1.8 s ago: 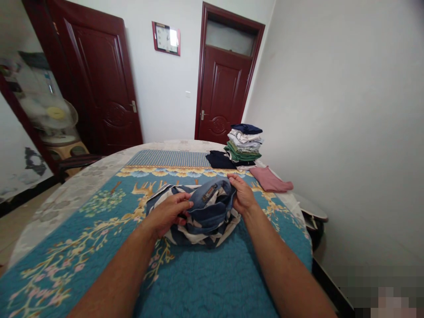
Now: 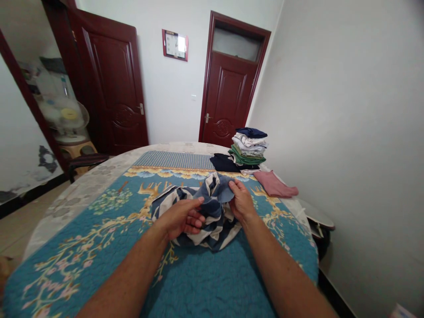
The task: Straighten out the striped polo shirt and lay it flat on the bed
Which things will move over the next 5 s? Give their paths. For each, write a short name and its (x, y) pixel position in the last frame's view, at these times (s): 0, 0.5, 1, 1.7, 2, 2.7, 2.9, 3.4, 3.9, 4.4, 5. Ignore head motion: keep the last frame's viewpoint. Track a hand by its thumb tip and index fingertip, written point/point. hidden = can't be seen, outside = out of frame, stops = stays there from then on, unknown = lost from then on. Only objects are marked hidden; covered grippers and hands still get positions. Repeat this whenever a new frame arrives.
left hand: (204, 198)/(202, 207) (201, 200)/(196, 192) (202, 197)/(199, 191) (203, 202)/(199, 193) (194, 200)/(190, 195) (194, 199)/(189, 195) (190, 193)/(185, 196) (191, 199)/(192, 194) (202, 200)/(204, 199) (204, 205)/(207, 207) (215, 207)/(211, 196)
right hand: (228, 182)/(228, 181) (228, 184)/(230, 180) (222, 186)/(222, 189) (219, 190)/(220, 186) (220, 194)/(219, 188) (224, 203)/(222, 196) (232, 188)/(230, 183) (222, 193)/(219, 193) (228, 192)/(227, 191) (226, 193)/(225, 190) (227, 192)/(228, 195)

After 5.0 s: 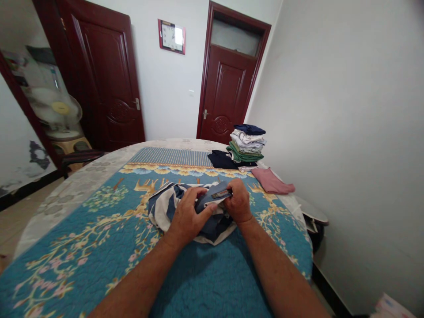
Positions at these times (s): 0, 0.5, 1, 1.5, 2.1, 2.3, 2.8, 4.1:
blue and white striped polo shirt: (211, 217) (212, 218) (207, 216) (202, 216) (200, 215) (201, 215) (198, 211) (194, 214)
left hand: (213, 204)/(209, 193) (213, 210)/(212, 195) (200, 204)/(209, 195) (193, 200)/(203, 193) (192, 190)/(197, 185) (187, 188)/(189, 183) (186, 183)/(189, 179) (195, 176)/(191, 183)
right hand: (225, 189)/(226, 192) (222, 191)/(224, 194) (221, 198)/(220, 195) (211, 206)/(210, 195) (212, 191)/(210, 187) (213, 193)/(210, 187) (211, 181)/(207, 182) (201, 183)/(201, 185)

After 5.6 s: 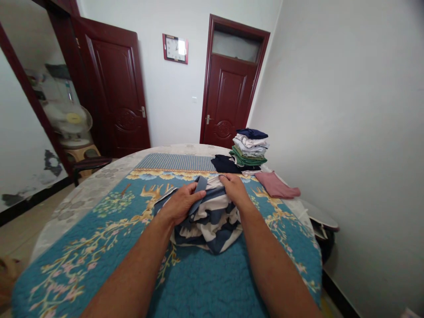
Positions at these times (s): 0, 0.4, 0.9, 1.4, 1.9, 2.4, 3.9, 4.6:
blue and white striped polo shirt: (205, 216) (208, 217) (205, 218) (204, 219) (203, 221) (201, 221) (198, 200) (192, 222)
left hand: (209, 192)/(210, 189) (208, 195)/(206, 200) (198, 218)/(216, 198) (204, 205)/(213, 196) (196, 194)/(198, 194) (197, 191)/(197, 190) (175, 191)/(180, 181) (182, 178)/(183, 180)
right hand: (221, 176)/(217, 180) (227, 176)/(223, 181) (226, 177)/(223, 183) (218, 183)/(211, 184) (209, 183)/(211, 188) (207, 187)/(207, 187) (187, 219)/(192, 218) (194, 203)/(191, 209)

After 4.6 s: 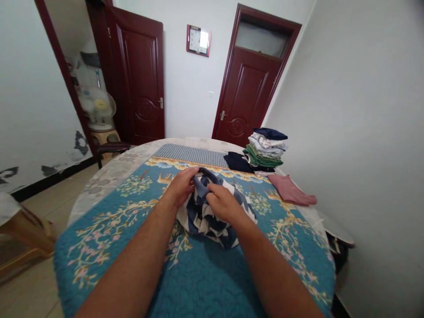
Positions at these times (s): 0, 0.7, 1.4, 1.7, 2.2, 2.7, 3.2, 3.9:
blue and white striped polo shirt: (207, 212) (210, 210) (210, 208) (213, 206) (214, 206) (212, 205) (213, 205) (217, 208)
left hand: (200, 169)/(201, 171) (212, 174)/(213, 177) (203, 171)/(204, 174) (199, 170)/(204, 170) (205, 177)/(203, 178) (196, 173)/(195, 174) (199, 182)/(197, 178) (210, 191)/(208, 189)
right hand: (210, 195)/(206, 200) (211, 184)/(209, 190) (222, 186)/(223, 189) (235, 180)/(233, 179) (240, 179)/(234, 174) (224, 197)/(220, 176) (231, 179)/(227, 179) (226, 182)/(224, 181)

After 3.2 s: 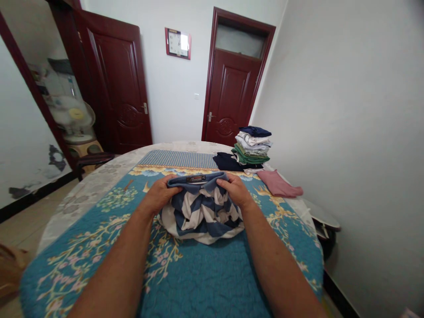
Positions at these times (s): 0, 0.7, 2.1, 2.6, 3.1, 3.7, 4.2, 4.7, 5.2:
blue and white striped polo shirt: (201, 209) (205, 212) (205, 215) stops
left hand: (185, 188)/(183, 184) (197, 196)/(195, 194) (200, 196)/(198, 195) (205, 195)/(205, 195) (206, 196)/(208, 200) (204, 192)/(210, 191) (209, 197)/(210, 200) (206, 193)/(206, 196) (204, 192)/(206, 195)
right hand: (217, 182)/(214, 181) (212, 185)/(211, 184) (205, 186)/(204, 190) (211, 185)/(205, 183) (212, 189)/(209, 186) (215, 187)/(210, 188) (214, 185)/(209, 184) (215, 179)/(216, 189) (205, 187)/(205, 189)

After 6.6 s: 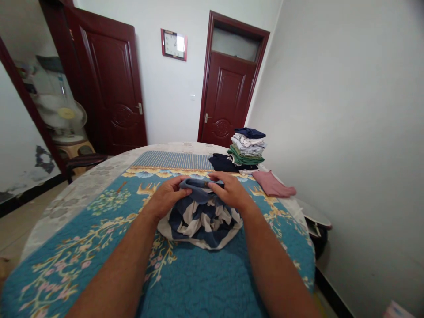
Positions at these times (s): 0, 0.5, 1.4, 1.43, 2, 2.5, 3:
left hand: (193, 190)/(194, 182) (194, 185)/(196, 183) (191, 179)/(194, 191) (192, 179)/(195, 190) (196, 187)/(195, 187) (147, 177)/(143, 172) (178, 185)/(177, 186)
right hand: (210, 185)/(208, 178) (203, 189)/(204, 186) (200, 191)/(199, 192) (201, 190)/(200, 192) (200, 193)/(199, 195) (211, 194)/(207, 192) (207, 201)/(201, 201)

